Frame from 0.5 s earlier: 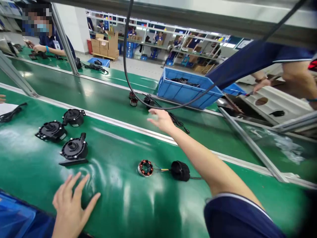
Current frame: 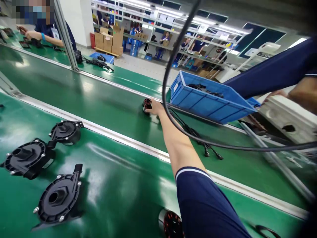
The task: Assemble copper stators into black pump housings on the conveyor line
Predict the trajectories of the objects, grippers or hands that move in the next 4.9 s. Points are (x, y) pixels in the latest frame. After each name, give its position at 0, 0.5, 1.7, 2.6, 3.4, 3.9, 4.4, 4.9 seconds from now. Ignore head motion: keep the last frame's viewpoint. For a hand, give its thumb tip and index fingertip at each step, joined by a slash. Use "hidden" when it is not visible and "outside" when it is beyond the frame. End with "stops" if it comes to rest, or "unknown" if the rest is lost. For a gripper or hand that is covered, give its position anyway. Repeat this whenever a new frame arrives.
black pump housing: (58, 198) (58, 198) hidden outside outside outside outside outside
copper stator with wired black cap: (172, 223) (172, 223) outside hidden outside outside outside outside
copper stator with wired black cap: (147, 108) (143, 130) (134, 202) stops
copper stator with wired black cap: (148, 102) (140, 124) (122, 186) stops
right hand: (145, 112)/(149, 103) (146, 141)/(146, 126) outside unknown

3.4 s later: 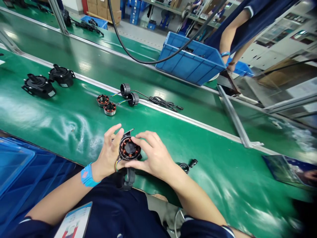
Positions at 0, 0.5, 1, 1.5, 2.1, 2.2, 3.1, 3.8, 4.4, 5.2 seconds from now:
black pump housing: (128, 147) (131, 148) (125, 135) (113, 131) (117, 146) (118, 147) (120, 148) (124, 143) (123, 144) (206, 143)
copper stator with wired black cap: (130, 148) (132, 151) (125, 135) (113, 132) (117, 146) (118, 146) (124, 141) (124, 143) (121, 144) (210, 141)
left hand: (135, 162)/(120, 130) (132, 158)/(116, 140) (132, 141)/(122, 124) (122, 139)/(117, 139) (122, 153)/(117, 148) (121, 155)/(116, 152) (108, 153)/(113, 150) (128, 155)/(129, 120) (124, 152)/(133, 128) (120, 162)/(121, 137)
right hand: (125, 167)/(131, 139) (126, 166)/(129, 138) (128, 178)/(126, 170) (147, 190)/(144, 136) (135, 141)/(143, 114) (133, 141)/(144, 111) (123, 158)/(121, 124) (129, 162)/(115, 129) (135, 146)/(136, 124) (217, 143)/(209, 144)

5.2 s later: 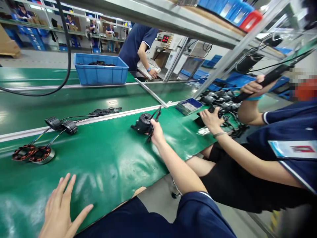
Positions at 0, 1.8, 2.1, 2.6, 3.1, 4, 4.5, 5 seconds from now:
black pump housing: (144, 124) (172, 112) (169, 112) (169, 112) (169, 112) (169, 112) hidden hidden
copper stator with wired black cap: (145, 121) (172, 111) (170, 110) (170, 110) (170, 110) (170, 110) hidden hidden
copper stator with wired black cap: (42, 155) (42, 155) (42, 155) (45, 156) (83, 179) (74, 181) stops
copper stator with wired black cap: (24, 153) (24, 153) (24, 153) (26, 153) (77, 162) (71, 164) stops
left hand: (87, 200)/(72, 176) (88, 198)/(83, 180) (47, 169)/(40, 160) (50, 158)/(46, 152) (85, 184)/(75, 183) (66, 204)/(55, 196) unknown
right hand: (145, 121)/(146, 124) (174, 107)/(180, 103) (112, 121)/(112, 112) (102, 113)/(104, 110) (134, 116)/(137, 115) (39, 39)/(47, 41) unknown

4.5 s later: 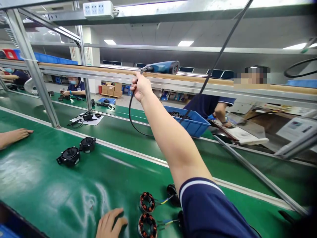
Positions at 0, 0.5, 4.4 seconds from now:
blue heat gun: (162, 67) (153, 64) hidden
right hand: (142, 69)/(133, 73) (158, 60)/(150, 67) unknown

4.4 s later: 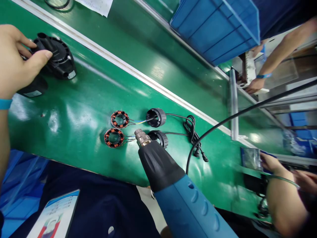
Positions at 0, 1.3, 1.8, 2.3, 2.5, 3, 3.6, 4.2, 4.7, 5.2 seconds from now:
black pump housing: hidden hidden (50, 61) (78, 97) (85, 95) (76, 99) (81, 100) (89, 118) (56, 134) (55, 133)
copper stator with wired black cap: (114, 138) (114, 138) (114, 138) (114, 138) (114, 138) (114, 138) (114, 138) (110, 132) (112, 137) (107, 143)

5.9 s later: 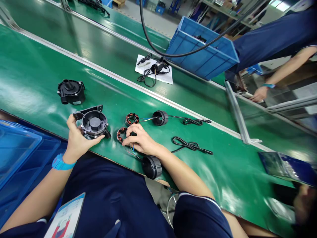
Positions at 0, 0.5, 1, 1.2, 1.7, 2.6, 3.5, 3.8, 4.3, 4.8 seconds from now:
black pump housing: (94, 124) (94, 124) (115, 138) (115, 139) (116, 139) (116, 141) (129, 141) (129, 141) (121, 132) (131, 147)
copper stator with wired black cap: (123, 136) (125, 137) (127, 136) (124, 140) (125, 140) (126, 142) (129, 142) (130, 142) (119, 131) (133, 148)
left hand: (104, 135)/(80, 113) (105, 136)/(80, 115) (125, 151)/(108, 128) (125, 152)/(107, 128) (125, 152)/(107, 129) (125, 155)/(110, 128) (134, 174)/(114, 125) (138, 153)/(125, 125) (133, 136)/(127, 133) (137, 153)/(130, 148)
right hand: (125, 144)/(123, 145) (126, 146)/(119, 129) (118, 153)/(123, 125) (115, 154)/(125, 130) (115, 155)/(129, 132) (118, 162)/(117, 133) (125, 160)/(129, 139) (127, 165)/(132, 139) (145, 195)/(130, 148) (157, 143)/(171, 120)

